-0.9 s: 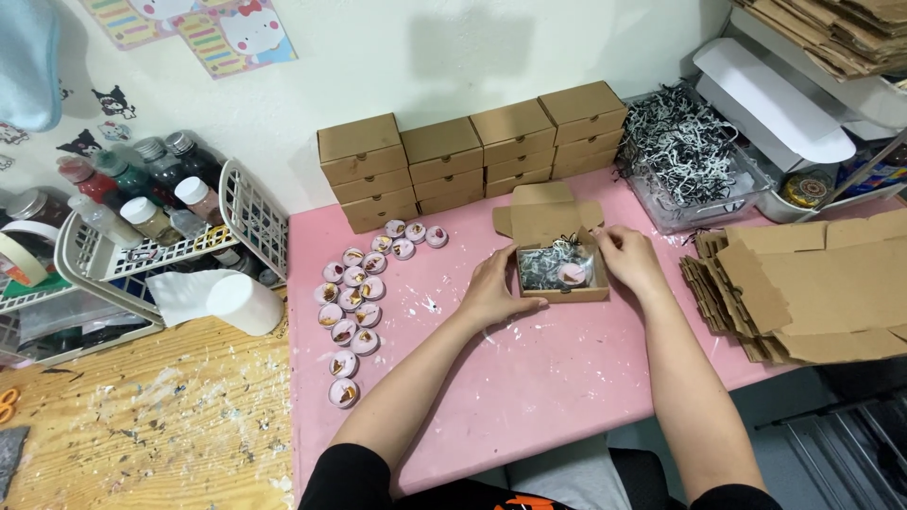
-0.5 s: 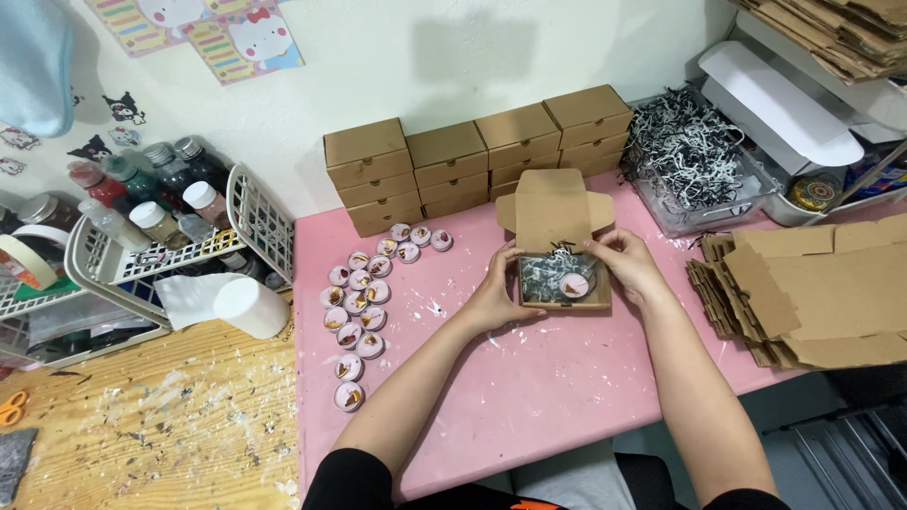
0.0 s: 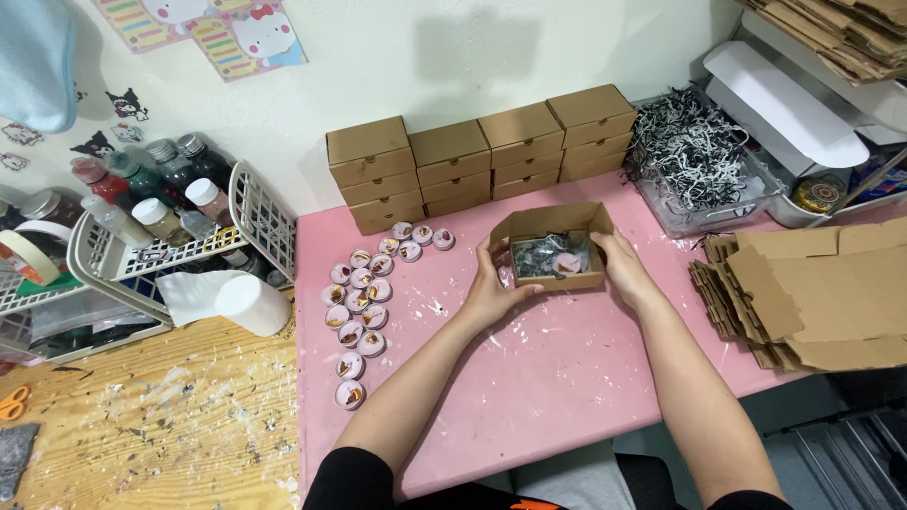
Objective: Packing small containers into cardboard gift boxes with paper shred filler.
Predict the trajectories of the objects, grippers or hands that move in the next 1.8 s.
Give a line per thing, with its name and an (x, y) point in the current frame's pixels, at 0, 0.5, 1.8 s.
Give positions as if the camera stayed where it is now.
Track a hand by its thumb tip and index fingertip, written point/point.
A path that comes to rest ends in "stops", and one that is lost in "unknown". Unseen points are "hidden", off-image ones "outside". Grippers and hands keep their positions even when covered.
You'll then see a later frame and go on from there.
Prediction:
left hand: (542, 292)/(493, 232) (532, 279)/(501, 230) (508, 253)/(511, 243)
right hand: (593, 234)/(586, 216) (596, 227)/(583, 217) (573, 258)/(563, 246)

